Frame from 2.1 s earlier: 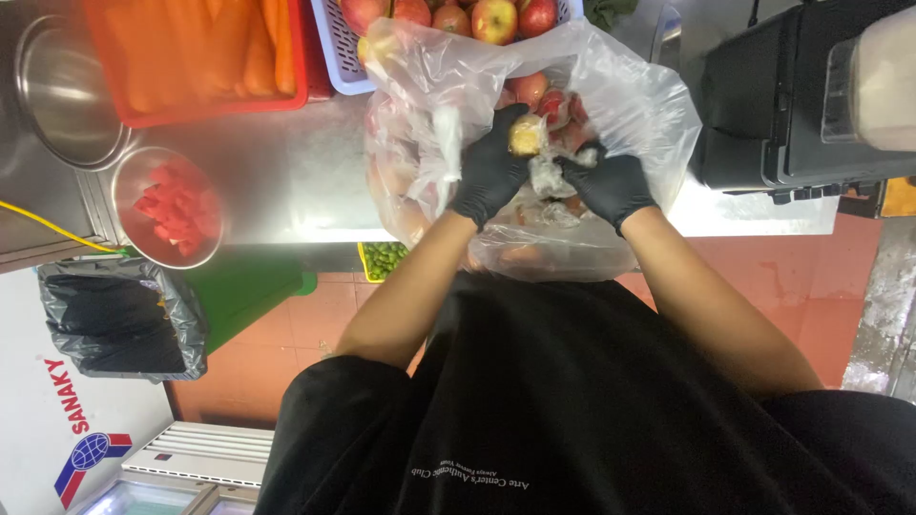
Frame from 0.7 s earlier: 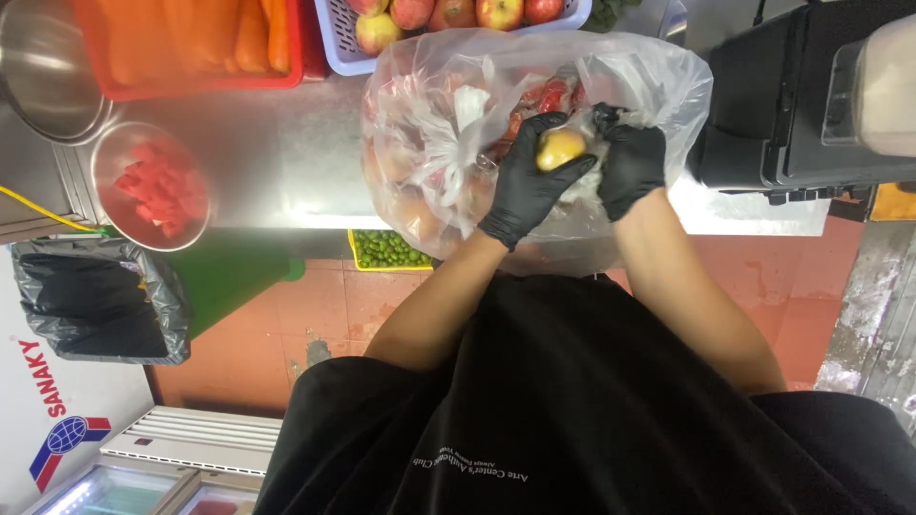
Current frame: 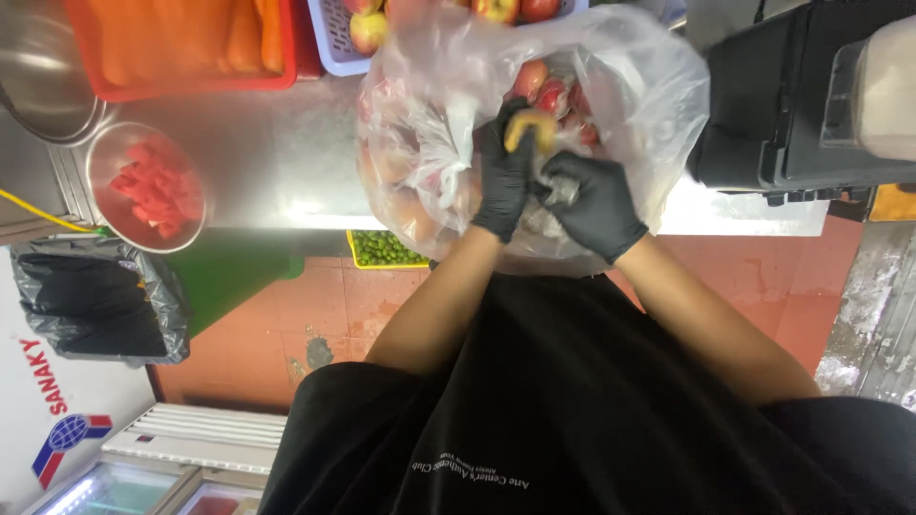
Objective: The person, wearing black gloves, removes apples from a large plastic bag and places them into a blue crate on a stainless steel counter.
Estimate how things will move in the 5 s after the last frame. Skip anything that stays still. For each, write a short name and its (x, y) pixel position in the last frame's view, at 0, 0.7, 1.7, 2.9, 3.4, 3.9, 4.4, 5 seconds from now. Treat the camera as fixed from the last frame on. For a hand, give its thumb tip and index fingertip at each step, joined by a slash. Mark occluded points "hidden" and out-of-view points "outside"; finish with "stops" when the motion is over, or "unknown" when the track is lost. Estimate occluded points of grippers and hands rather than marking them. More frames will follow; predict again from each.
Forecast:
red-orange apple: hidden hidden hidden hidden (567, 140) (568, 145) (558, 136) (553, 155)
crumpled clear plastic wrap: (561, 189) (612, 145) (601, 146) hidden (620, 139) stops
left hand: (532, 131)/(518, 107) (525, 153)/(535, 122) (552, 156)/(540, 116) outside (537, 149)/(531, 121) (587, 154)/(577, 138) (547, 152)/(548, 119) (542, 162)/(548, 139)
right hand: (535, 192)/(546, 177) (578, 152)/(591, 144) (569, 175)/(579, 133) (477, 105)/(479, 88) (579, 143)/(583, 121) (606, 137)/(603, 124) (574, 166)/(584, 140) (593, 148)/(596, 150)

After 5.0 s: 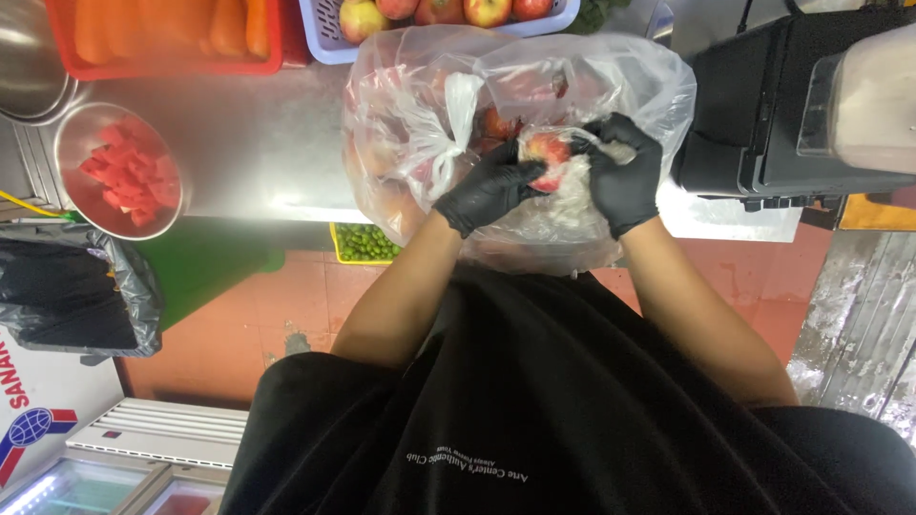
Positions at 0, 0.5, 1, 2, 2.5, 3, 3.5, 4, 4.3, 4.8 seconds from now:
red-orange apple: (544, 159) (542, 148) (535, 152) (521, 146) (445, 130) hidden hidden hidden hidden hidden
red apple with yellow patch: hidden hidden hidden hidden hidden hidden hidden (566, 147) (539, 148) (538, 165)
crumpled clear plastic wrap: (613, 149) (609, 179) (639, 136) (703, 149) (614, 158) hidden hidden hidden (633, 137) (591, 167)
left hand: (534, 165)/(540, 143) (547, 157)/(542, 124) (514, 144)/(526, 119) (505, 148)/(514, 127) (488, 159)/(419, 95) outside (534, 180)/(541, 158) (552, 150)/(553, 122) (560, 166)/(542, 133) (529, 176)/(524, 142)
right hand: (584, 152)/(587, 153) (569, 170)/(582, 170) (590, 142)/(599, 139) (661, 141)/(663, 135) (594, 150)/(614, 145) (517, 124)/(526, 101) (517, 116)/(530, 89) (593, 138)/(591, 112) (606, 138)/(601, 123) (557, 172)/(559, 139)

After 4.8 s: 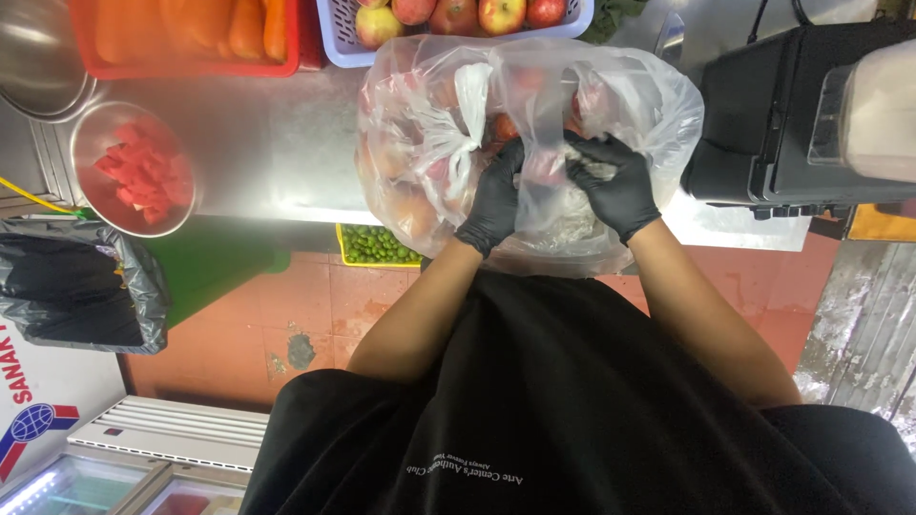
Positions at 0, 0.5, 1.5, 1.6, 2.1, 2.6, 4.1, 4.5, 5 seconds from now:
red apple with yellow patch: (544, 164) (570, 145) (561, 170) (545, 160) (535, 159) (414, 167) hidden hidden hidden
red and yellow apple: hidden hidden hidden hidden hidden hidden (556, 175) (575, 166) (572, 167)
crumpled clear plastic wrap: (597, 167) (649, 153) (639, 145) (638, 146) (631, 158) (590, 103) (659, 154) (633, 166) (653, 158)
left hand: (535, 174)/(531, 140) (584, 169)/(570, 123) (522, 149)/(539, 125) (505, 146)/(530, 128) (506, 144)/(537, 140) (392, 163)/(429, 125) (538, 143)/(558, 156) (545, 133)/(585, 157) (580, 170)/(572, 171)
right hand: (562, 172)/(566, 138) (610, 141)/(614, 133) (612, 156)/(611, 145) (606, 159)/(608, 146) (610, 173)/(631, 139) (556, 149)/(556, 120) (626, 161)/(619, 146) (606, 162)/(610, 147) (635, 155)/(628, 143)

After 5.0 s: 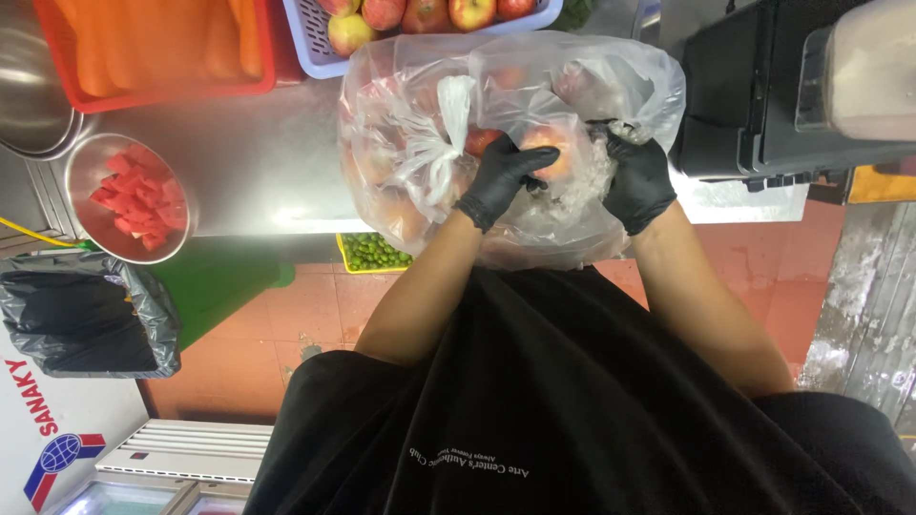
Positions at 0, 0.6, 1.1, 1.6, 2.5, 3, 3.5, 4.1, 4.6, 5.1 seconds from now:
red and yellow apple: (545, 153) (525, 137) (530, 163) (537, 157) (513, 150) (509, 199) hidden hidden hidden hidden
large translucent plastic bag: (524, 149) (524, 149) (524, 149) (524, 149) (524, 149) (556, 154) (578, 151) (592, 132) stops
crumpled clear plastic wrap: (624, 133) (613, 128) (596, 148) (623, 148) (630, 146) (688, 144) (669, 153) (645, 165) (665, 157) (680, 154)
left hand: (552, 154)/(546, 156) (545, 153)/(529, 130) (516, 173)/(530, 148) (555, 183)/(545, 150) (531, 157)/(528, 137) (508, 191)/(527, 153) unknown
right hand: (606, 132)/(598, 121) (575, 152)/(581, 135) (563, 170)/(567, 161) (586, 164)/(587, 147) (599, 168)/(594, 135) (674, 136)/(671, 127) (500, 138)/(519, 115) (607, 160)/(636, 103) (632, 148)/(636, 130) (649, 146)/(648, 135)

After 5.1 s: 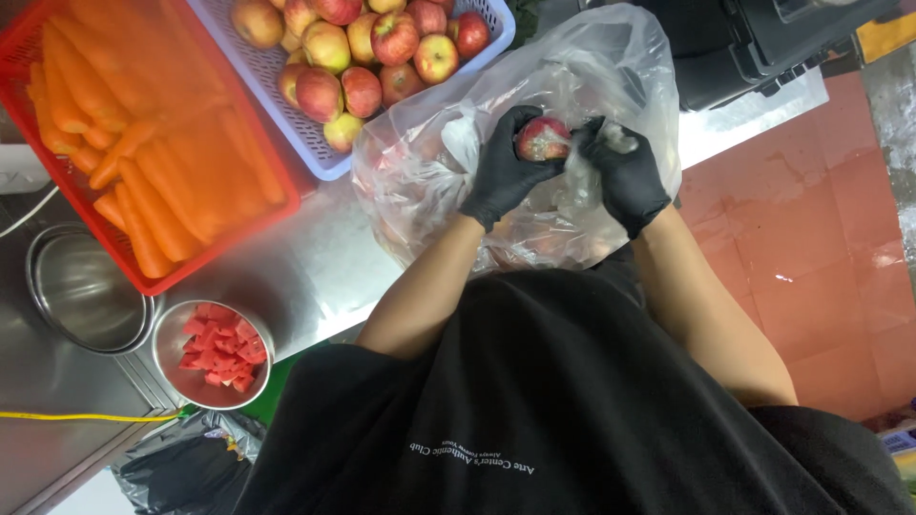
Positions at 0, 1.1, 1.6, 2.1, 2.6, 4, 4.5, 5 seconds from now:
deep red apple: (542, 142) (527, 148) (535, 152) (534, 144) (525, 137) (490, 195) (358, 18) (362, 41)
crumpled clear plastic wrap: (617, 139) (550, 169) (569, 171) (561, 175) (590, 151) (711, 87) (561, 110) (550, 104)
left hand: (564, 168)/(542, 115) (509, 129)/(519, 129) (515, 145)/(521, 115) (535, 155)/(517, 123) (531, 143)/(527, 106) (492, 185)/(496, 163) (379, 26)/outside (524, 181)/(527, 158)
right hand: (584, 144)/(580, 132) (525, 166)/(550, 154) (535, 187)/(566, 155) (528, 192)/(556, 171) (556, 163)/(570, 146) (662, 85)/(684, 70) (494, 156)/(515, 145) (496, 144)/(518, 120)

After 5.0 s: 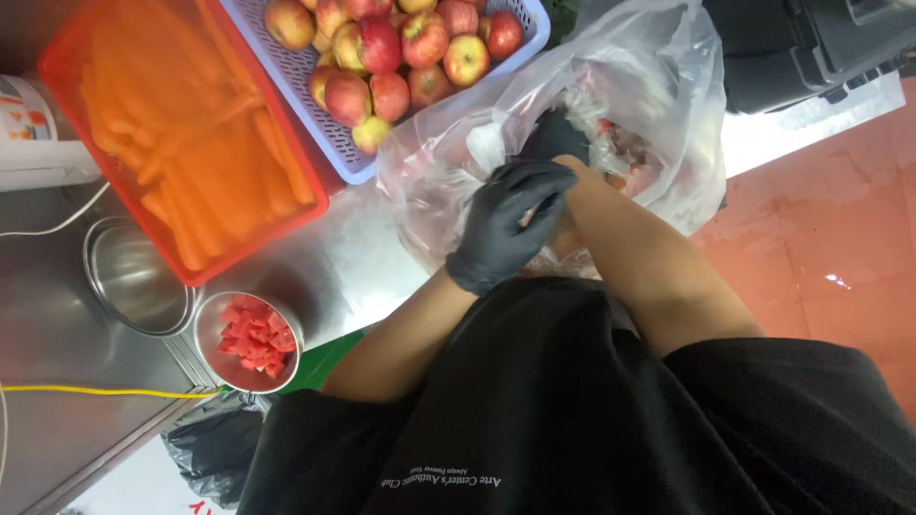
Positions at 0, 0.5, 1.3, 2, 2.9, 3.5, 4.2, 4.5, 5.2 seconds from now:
streaked red apple: hidden (576, 150) (563, 115) (581, 153) (585, 162) (574, 176) (572, 160) (571, 156) hidden
large translucent plastic bag: (570, 140) (570, 156) (570, 156) (570, 156) (570, 156) (570, 156) (570, 156) (570, 156) (570, 165)
crumpled clear plastic wrap: (580, 107) (638, 167) (638, 157) (679, 139) (665, 171) (612, 249) (601, 227) (592, 217) (689, 184)
left hand: (547, 189)/(550, 166) (575, 141)/(582, 117) (577, 117)/(565, 95) (571, 145)/(578, 125) (564, 176)/(567, 140) (561, 209)/(580, 158) (529, 168)/(551, 146) (518, 156)/(555, 137) (531, 143)/(533, 120)
right hand: (524, 149)/(546, 123) (604, 157)/(603, 123) (599, 164)/(607, 145) (634, 136)/(639, 137) (613, 180)/(638, 163) (584, 247)/(594, 241) (586, 226)/(592, 211) (590, 220)/(585, 194) (672, 178)/(687, 175)

